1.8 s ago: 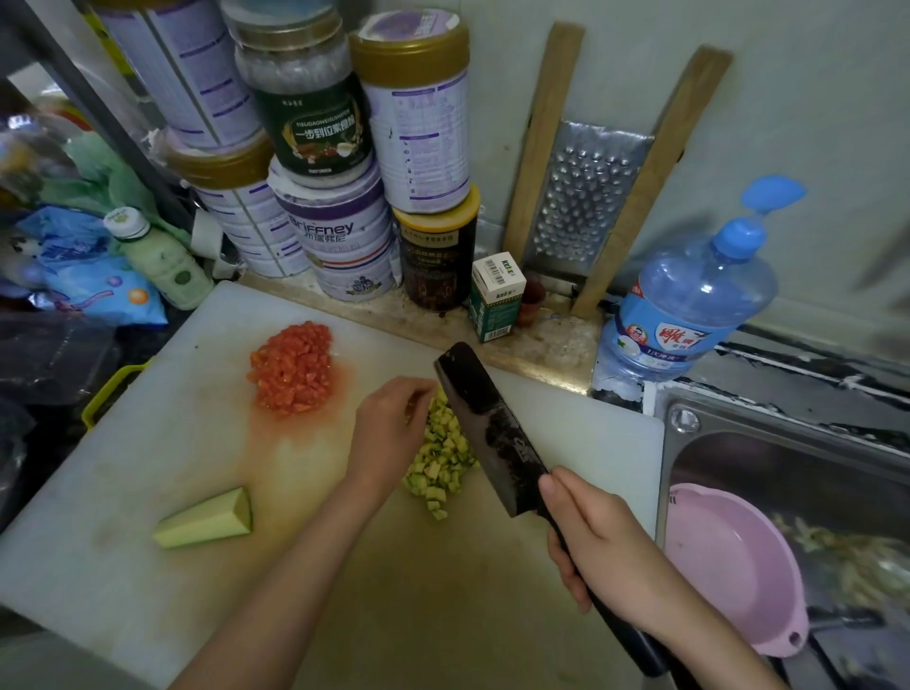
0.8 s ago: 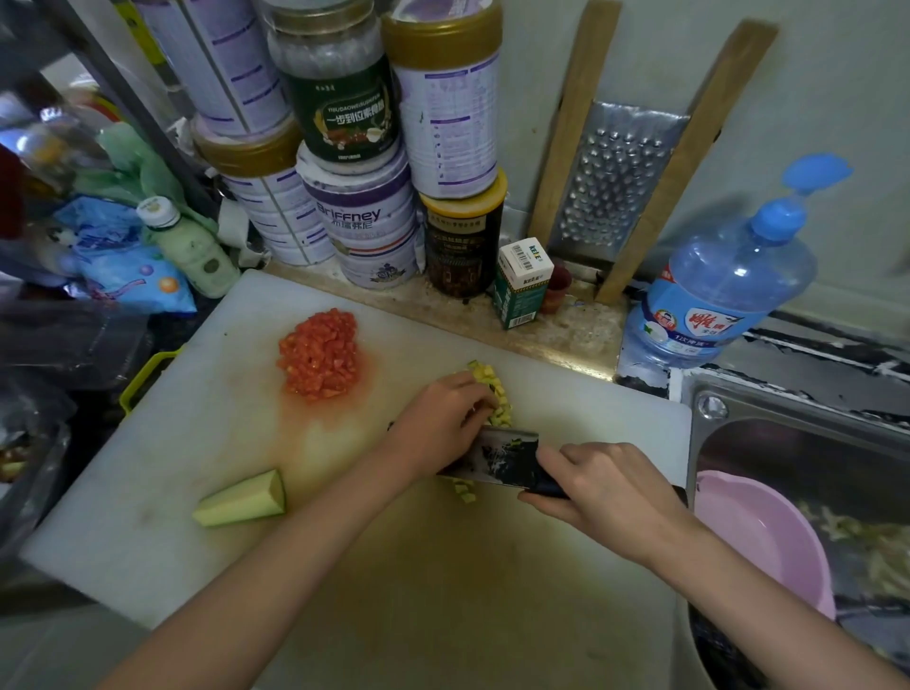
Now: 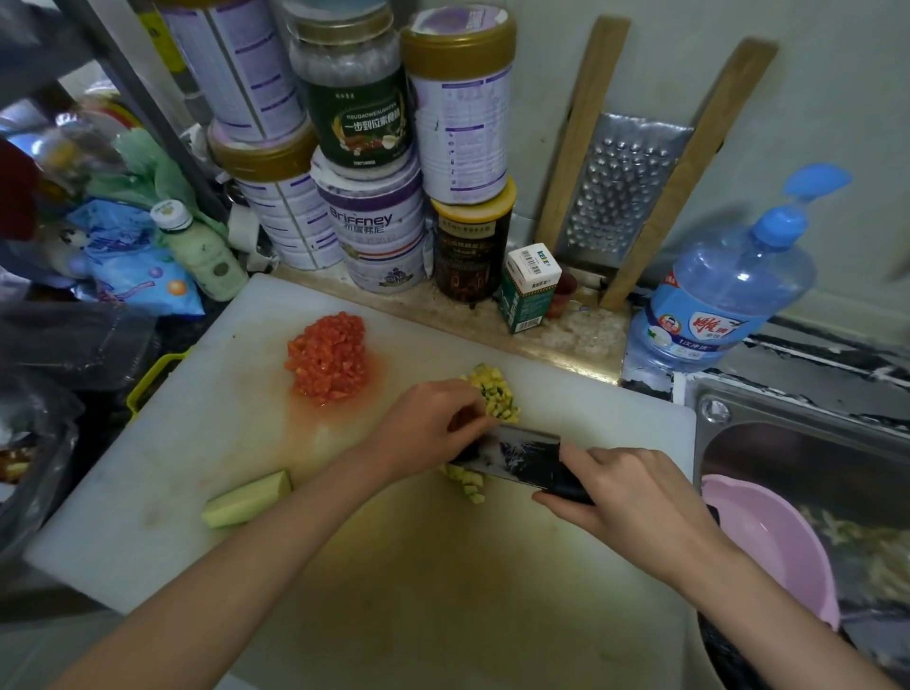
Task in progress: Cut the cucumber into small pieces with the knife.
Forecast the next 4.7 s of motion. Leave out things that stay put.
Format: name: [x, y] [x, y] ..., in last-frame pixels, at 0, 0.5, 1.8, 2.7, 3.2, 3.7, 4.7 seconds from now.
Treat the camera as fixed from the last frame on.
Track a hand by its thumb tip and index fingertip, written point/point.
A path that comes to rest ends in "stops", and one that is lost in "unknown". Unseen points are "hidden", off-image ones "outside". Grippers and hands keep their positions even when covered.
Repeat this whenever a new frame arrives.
black kitchen knife: [529, 461] [438, 506] [305, 526] [305, 505] [305, 516] [296, 522] [293, 499]
pale cucumber wedge: [249, 499] [249, 499] [353, 515] [350, 522] stops
left hand: [496, 416]/[478, 423] [298, 448]/[312, 435] [294, 511]/[302, 498] [291, 508]/[295, 506] stops
right hand: [544, 507]/[578, 482] [449, 565]/[491, 553] [308, 573]/[316, 550] [301, 537]/[314, 548] [307, 563]/[311, 585] [292, 572]/[303, 591] [293, 535]/[301, 550]

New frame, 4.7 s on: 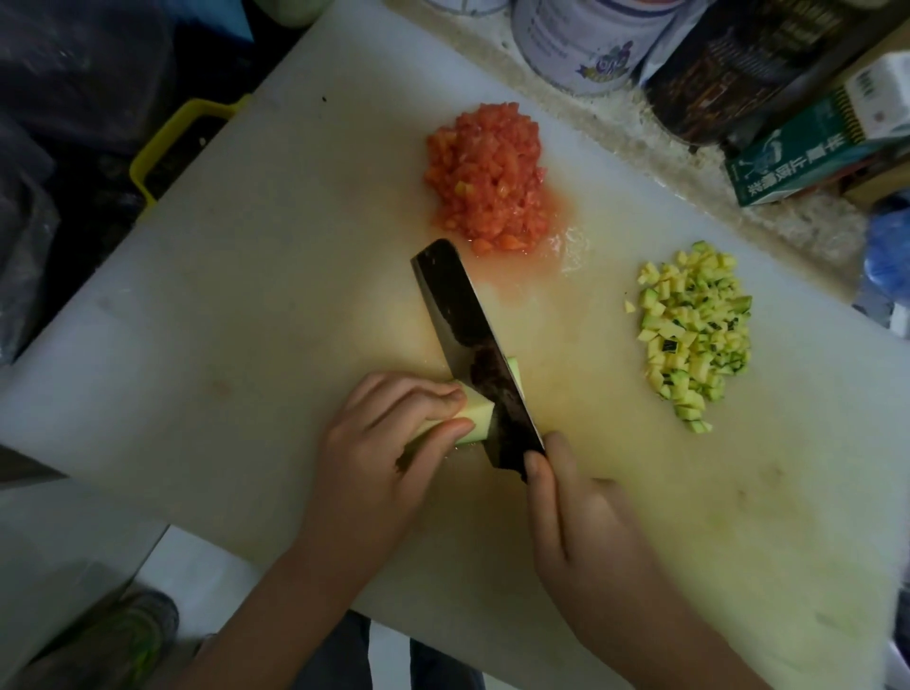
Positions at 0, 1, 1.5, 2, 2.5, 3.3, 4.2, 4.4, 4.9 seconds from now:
black kitchen knife: [498, 401] [540, 431] [501, 426] [547, 419] [532, 443] [533, 403] [665, 540] [680, 544] [760, 590]
pale cucumber wedge: [452, 418] [445, 418] [442, 418] [439, 419] [436, 422] [393, 403] [356, 386] stops
stack of cucumber slices: [515, 376] [515, 376] [515, 376] [515, 376] [515, 376] [541, 368] [571, 465] [589, 458] [610, 456]
left hand: [458, 411]/[455, 403] [446, 419]/[447, 402] [450, 421]/[444, 414] [437, 427]/[430, 411] [438, 427]/[430, 414] [400, 413]/[395, 398] [610, 551]/[593, 513] [618, 521]/[614, 493] [652, 524]/[652, 500]
right hand: [518, 461]/[518, 481] [593, 524]/[572, 531] [527, 487]/[522, 499] [594, 519]/[572, 533] [575, 528]/[555, 527] [571, 491]/[552, 491] [672, 608]/[704, 598] [702, 618]/[723, 598] [807, 680]/[813, 638]

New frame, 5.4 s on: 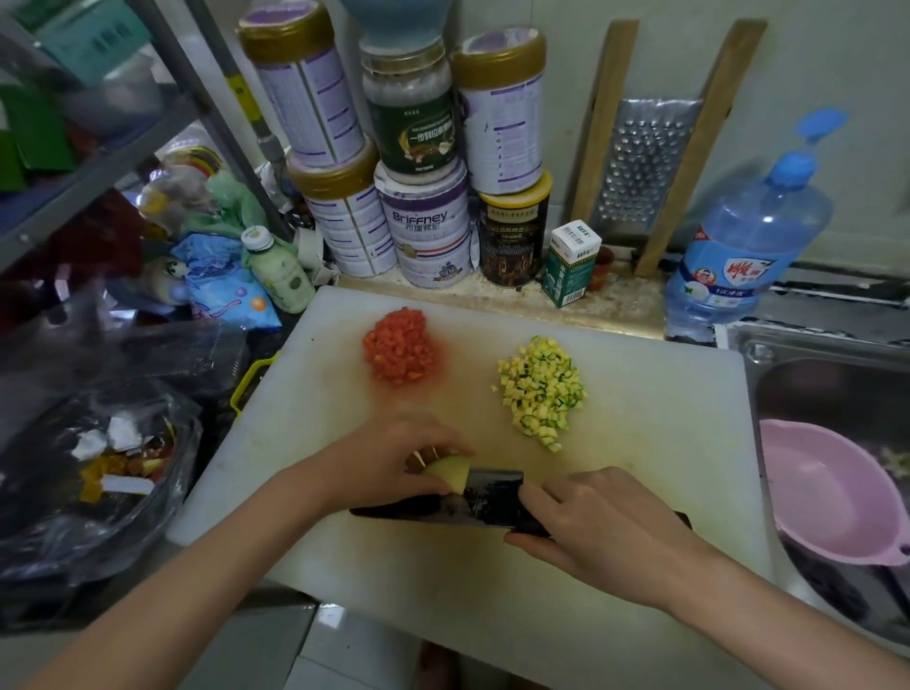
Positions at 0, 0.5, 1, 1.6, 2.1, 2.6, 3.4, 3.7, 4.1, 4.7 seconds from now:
black kitchen knife: [498, 499] [491, 518] [535, 486] [516, 489] [535, 489] [536, 483] [516, 489] [500, 492] [481, 502] [476, 505]
stack of cucumber slices: [448, 472] [439, 496] [422, 463] [431, 456] hidden hidden [458, 492] stops
left hand: [449, 485]/[471, 451] [433, 514]/[459, 492] [418, 467]/[412, 438] [436, 454]/[421, 436] [415, 466]/[424, 442] [449, 484]/[448, 466] [466, 507]/[469, 458] [452, 500]/[466, 457] [447, 492]/[466, 478] [443, 493]/[462, 477]
right hand: [515, 528]/[548, 514] [510, 542]/[544, 530] [549, 528]/[584, 530] [526, 535]/[562, 547] [548, 531]/[582, 542] [553, 520]/[578, 529] [539, 522]/[548, 530] [520, 529]/[527, 541] [476, 531]/[490, 553] [468, 555]/[467, 558]

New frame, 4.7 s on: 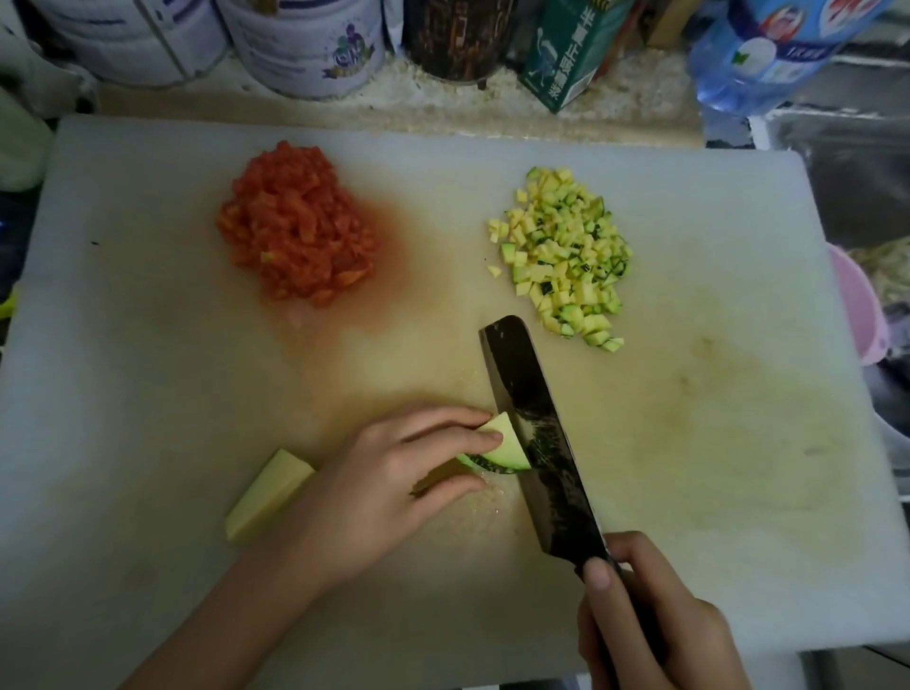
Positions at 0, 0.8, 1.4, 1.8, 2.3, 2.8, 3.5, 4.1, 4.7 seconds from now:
black kitchen knife: [555, 484] [584, 436] [616, 440] [614, 436] [604, 452] [553, 414] [596, 432] [562, 451] [575, 419]
stack of cucumber slices: [498, 447] [528, 426] [526, 426] [523, 427] [523, 429] [521, 428] [520, 432] stops
left hand: [483, 476]/[498, 434] [526, 458]/[517, 412] [519, 449]/[512, 421] [519, 448]/[511, 430] [513, 447]/[508, 428] [513, 449]/[507, 428] [499, 448]/[502, 430] [501, 450]/[500, 432] [500, 449]/[492, 428]
right hand: [585, 581]/[578, 582] [653, 484]/[652, 507] [721, 500]/[696, 505] [725, 491]/[690, 491] [666, 493]/[681, 511] [610, 473]/[621, 483] [682, 496]/[678, 505] [618, 505]/[625, 504] [662, 468]/[678, 493]

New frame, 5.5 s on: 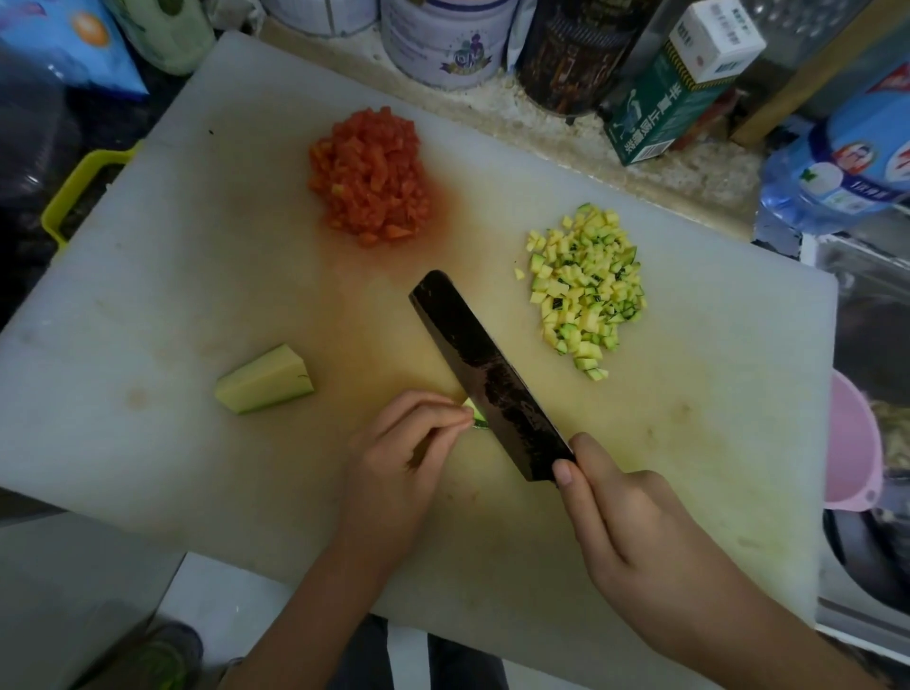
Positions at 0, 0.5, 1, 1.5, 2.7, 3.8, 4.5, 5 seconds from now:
black kitchen knife: [515, 413] [498, 414] [560, 403] [552, 438] [548, 400] [651, 495] [578, 484] [575, 460]
stack of cucumber slices: [473, 414] [475, 414] [490, 399] [509, 382] [494, 353] [498, 396] stops
left hand: [458, 417]/[463, 415] [458, 418]/[466, 414] [484, 428]/[472, 404] [473, 364]/[459, 337] [514, 352]/[536, 357] [522, 404]/[545, 396] [468, 372]/[507, 360] [459, 392]/[505, 384]
right hand: [552, 481]/[564, 501] [527, 474]/[534, 486] [599, 459]/[601, 491] [575, 500]/[580, 481] [570, 468]/[609, 484] [669, 564]/[658, 593] [590, 562]/[577, 586] [592, 520]/[577, 544]

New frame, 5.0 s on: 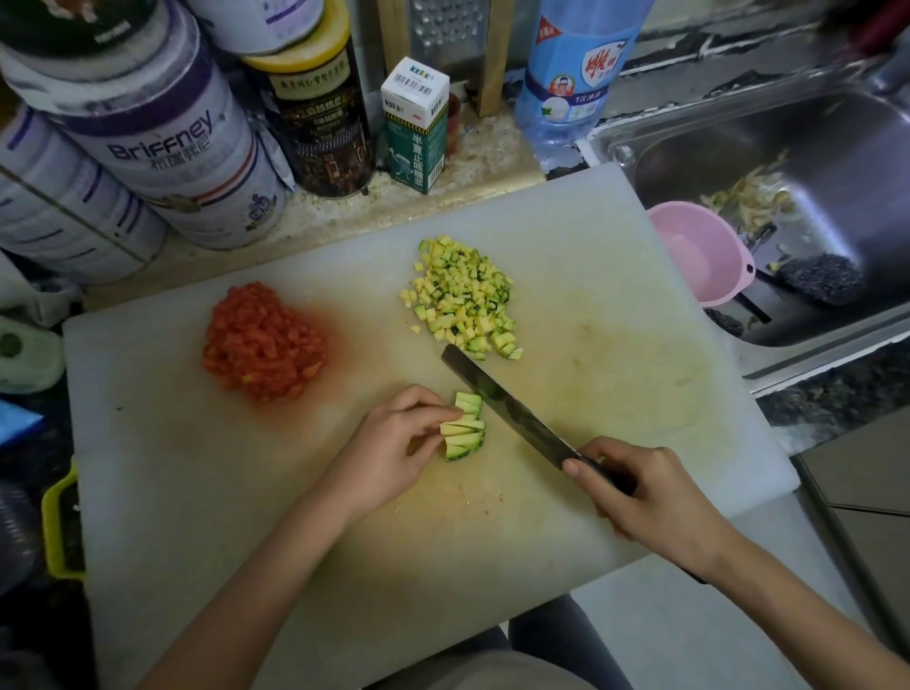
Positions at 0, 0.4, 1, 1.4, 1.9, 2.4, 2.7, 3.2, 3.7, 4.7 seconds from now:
black kitchen knife: [537, 434] [534, 431] [538, 429] [523, 449] [512, 438] [518, 454] [522, 449] [520, 446] [507, 445] [506, 452]
left hand: [439, 441]/[463, 412] [478, 474]/[469, 393] [475, 459]/[468, 375] [482, 446]/[466, 387] [491, 451]/[461, 393] [485, 457]/[449, 395] [475, 443]/[463, 393] [470, 453]/[461, 408] [475, 456]/[465, 416] [470, 453]/[462, 415]
right hand: [570, 466]/[576, 482] [568, 467]/[576, 487] [576, 465]/[584, 481] [552, 496]/[567, 521] [539, 477]/[552, 502] [544, 500]/[553, 519] [551, 496]/[556, 516] [564, 497]/[556, 517] [542, 503]/[534, 511] [530, 500]/[525, 511]

